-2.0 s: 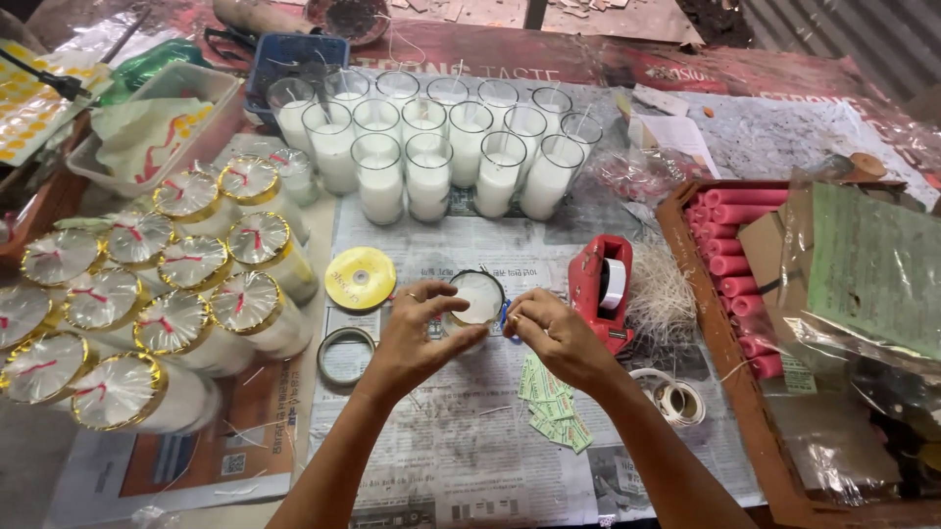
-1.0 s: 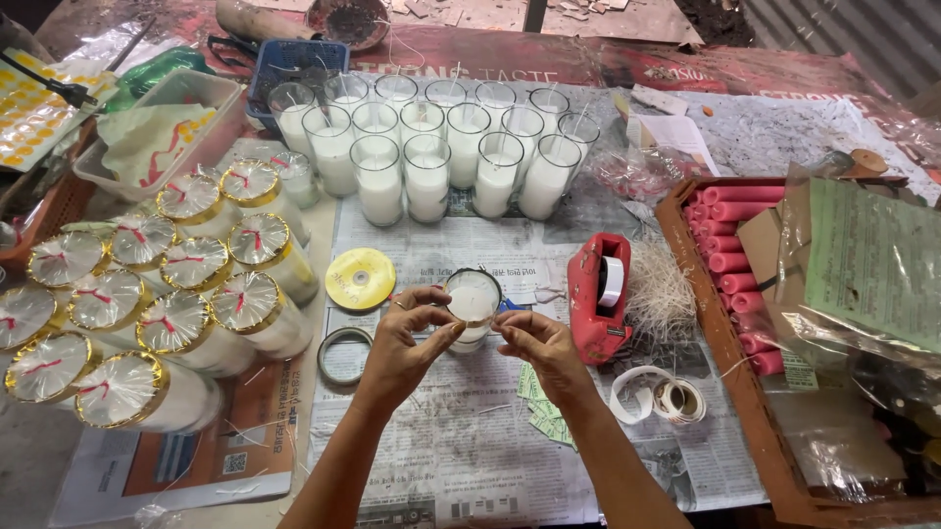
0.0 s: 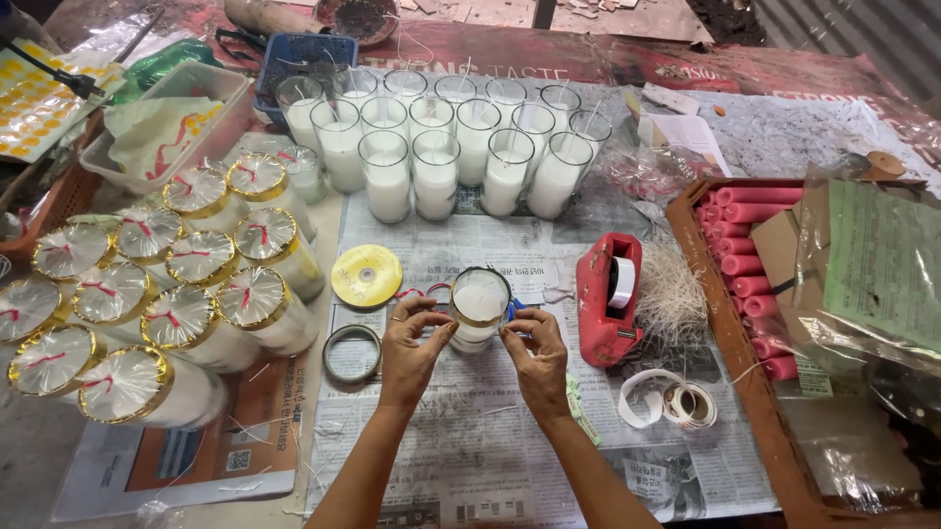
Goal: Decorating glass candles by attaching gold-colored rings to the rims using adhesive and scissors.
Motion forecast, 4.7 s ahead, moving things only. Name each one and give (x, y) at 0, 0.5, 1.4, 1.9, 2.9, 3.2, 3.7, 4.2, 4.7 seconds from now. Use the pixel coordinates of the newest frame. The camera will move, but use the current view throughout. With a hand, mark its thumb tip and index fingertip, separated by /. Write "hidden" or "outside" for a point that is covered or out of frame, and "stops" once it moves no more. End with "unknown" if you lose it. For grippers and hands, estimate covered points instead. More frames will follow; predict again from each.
white glass candle with gold rim: (478, 307) (479, 305) (477, 306) (480, 298) (470, 286) (473, 288) (476, 283) (475, 287) (472, 297)
left hand: (456, 325)/(451, 322) (459, 317)/(456, 312) (448, 317)/(444, 314) (474, 324)/(481, 318) (483, 322)/(477, 321) (482, 319)/(472, 312) (497, 307)/(490, 309) (500, 313)/(486, 304) (467, 312)/(444, 276)
right hand: (503, 329)/(505, 327) (505, 322)/(506, 321) (514, 327)/(512, 321) (494, 328)/(487, 321) (634, 302)/(630, 285) (623, 320)/(623, 306) (591, 332)/(591, 316) (624, 313)/(624, 318) (625, 363)/(622, 365)

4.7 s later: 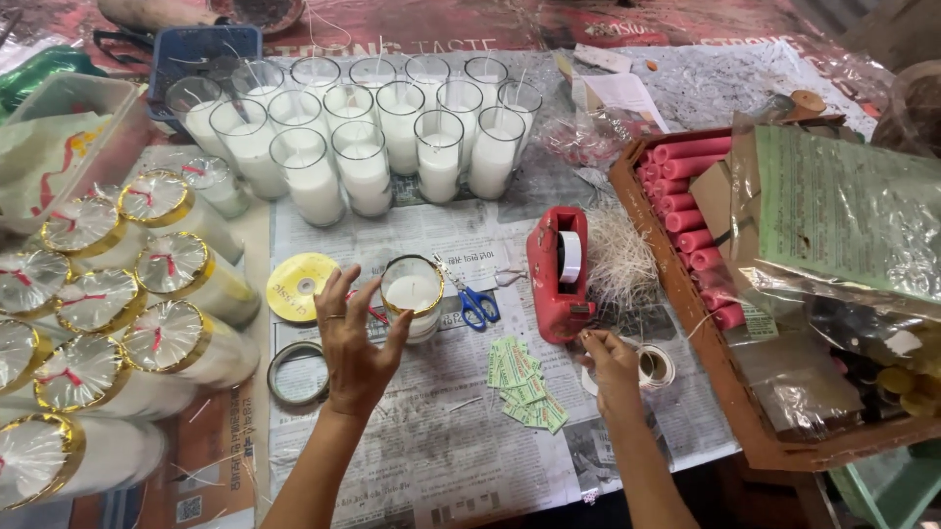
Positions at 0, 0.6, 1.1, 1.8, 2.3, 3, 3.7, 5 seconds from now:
left hand: (410, 313)/(379, 279) (438, 328)/(379, 262) (408, 350)/(374, 296) (415, 337)/(413, 338) (406, 334)/(402, 331) (403, 311)/(398, 309) (396, 303)/(390, 302) (420, 308)/(416, 318)
right hand: (583, 334)/(580, 337) (551, 341)/(551, 343) (472, 318)/(468, 336) (488, 307)/(461, 326) (452, 325)/(454, 324) (446, 309)/(449, 310) (458, 301)/(461, 296) (495, 263)/(479, 253)

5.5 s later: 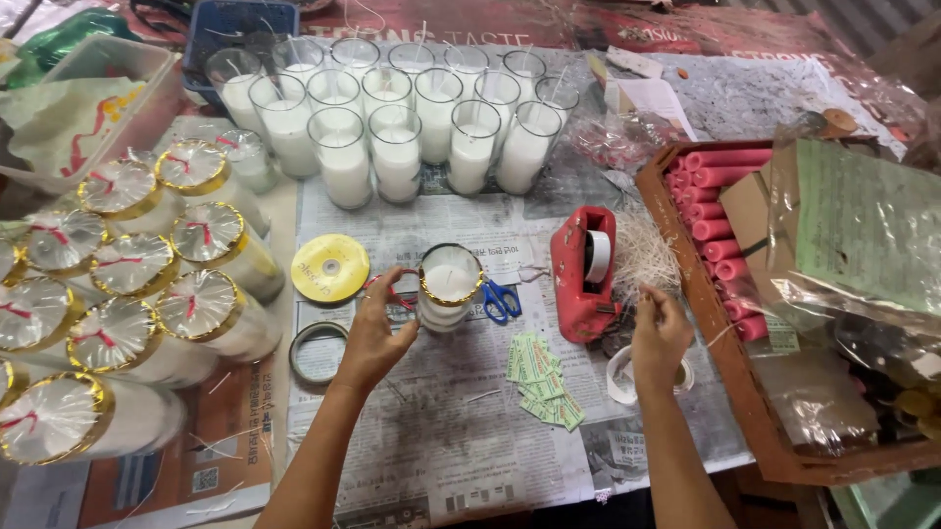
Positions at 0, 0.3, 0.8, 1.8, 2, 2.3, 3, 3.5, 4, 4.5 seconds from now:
left hand: (415, 327)/(403, 271) (421, 327)/(402, 275) (408, 331)/(394, 284) (486, 311)/(402, 257) (468, 333)/(396, 268) (443, 341)/(434, 323) (431, 336)/(430, 336) (428, 313)/(422, 310) (427, 302)/(424, 299) (418, 290)/(414, 290)
right hand: (640, 300)/(638, 289) (605, 290)/(606, 290) (603, 335)/(602, 337) (518, 323)/(507, 332) (493, 308)/(485, 326) (460, 314)/(460, 332) (475, 335)/(467, 331) (474, 313)/(476, 314) (473, 309)/(477, 308) (483, 303)/(484, 301)

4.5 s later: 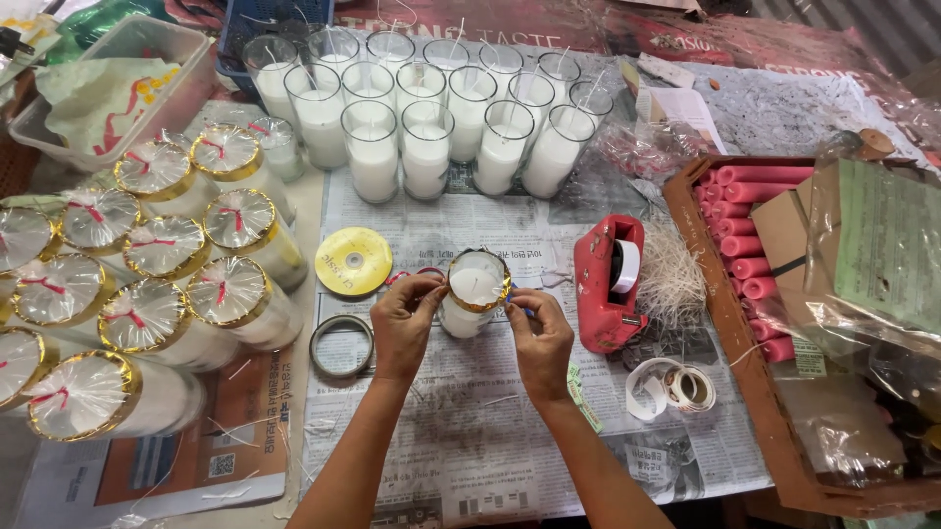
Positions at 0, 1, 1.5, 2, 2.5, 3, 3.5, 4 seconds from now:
left hand: (447, 286)/(443, 285) (467, 307)/(463, 314) (436, 322)/(445, 305) (428, 327)/(420, 296) (518, 317)/(437, 251) (476, 340)/(475, 337) (475, 340)/(474, 337) (463, 308)/(459, 305)
right hand: (510, 304)/(512, 301) (547, 292)/(544, 278) (634, 302)/(634, 301) (589, 350)/(590, 350) (587, 331)/(571, 336) (501, 328)/(496, 348) (512, 352)/(498, 322) (493, 315)/(496, 314)

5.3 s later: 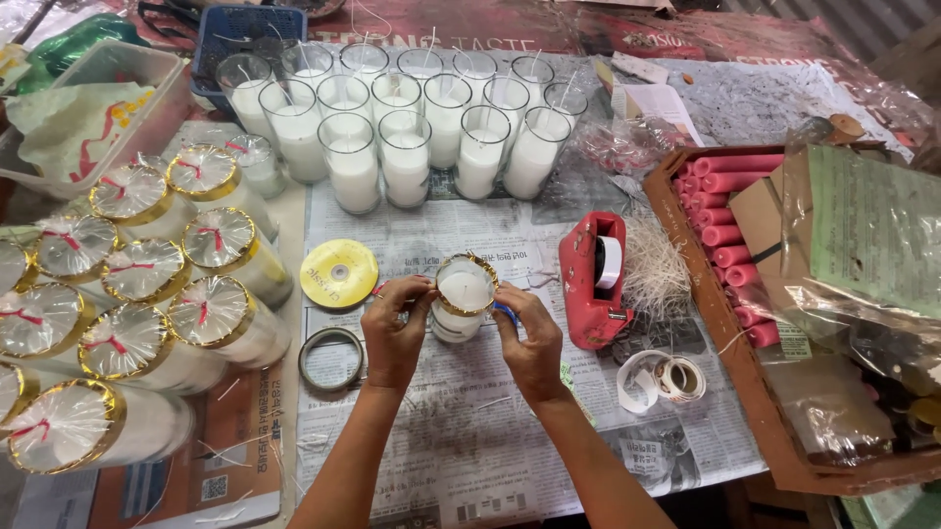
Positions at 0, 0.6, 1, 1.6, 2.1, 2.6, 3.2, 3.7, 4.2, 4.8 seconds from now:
small green paper label: hidden hidden hidden hidden hidden hidden hidden hidden (530, 373) (545, 358)
left hand: (434, 289)/(429, 290) (452, 304)/(449, 311) (465, 309)/(456, 310) (464, 305)/(462, 306) (437, 260)/(434, 259) (441, 257)/(444, 261) (444, 256)/(436, 251) (433, 258)/(414, 246) (525, 387)/(509, 336) (472, 338)/(416, 288)
right hand: (491, 309)/(494, 298) (461, 313)/(463, 315) (493, 277)/(485, 273) (467, 254)/(468, 254) (470, 253)/(470, 255) (469, 249)/(470, 256) (522, 273)/(517, 255) (537, 384)/(554, 371) (546, 384)/(537, 378) (569, 361)/(563, 360)

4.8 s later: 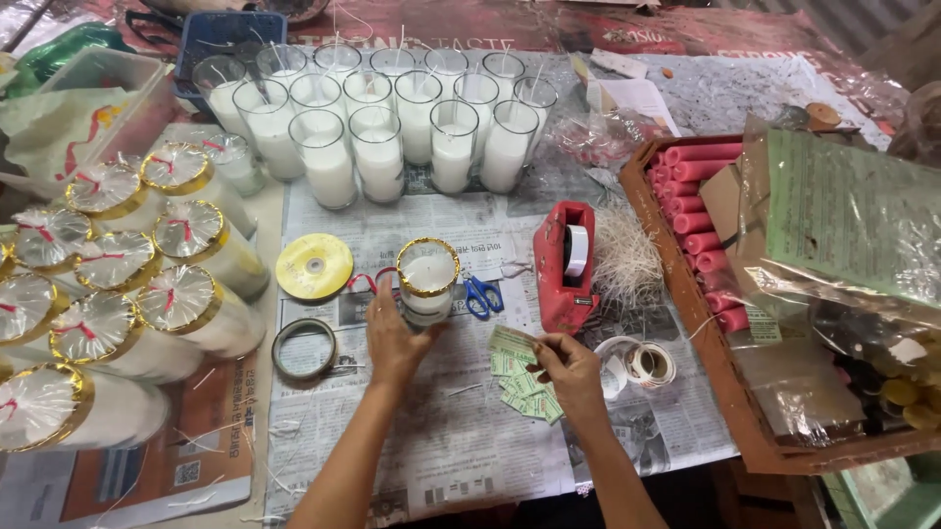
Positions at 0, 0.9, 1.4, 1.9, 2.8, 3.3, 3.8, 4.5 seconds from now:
white glass candle with gold rim: (426, 281) (443, 299) (447, 305) (433, 304) (437, 305) (434, 312) (438, 315) (442, 312)
small green paper label: (515, 342) (451, 341) (450, 336) (438, 335) (442, 335) (439, 341) (437, 349) (459, 341)
left hand: (444, 325)/(388, 276) (407, 322)/(437, 288) (461, 345)/(443, 304) (446, 340)/(426, 303) (450, 339)/(429, 301) (452, 353)/(428, 305) (452, 356)/(425, 307) (432, 342)/(440, 311)
right hand: (537, 345)/(532, 344) (473, 324)/(473, 324) (473, 324)/(471, 321) (590, 293)/(592, 289) (559, 316)/(558, 313) (482, 348)/(488, 346) (463, 349)/(482, 342) (590, 295)/(591, 296)

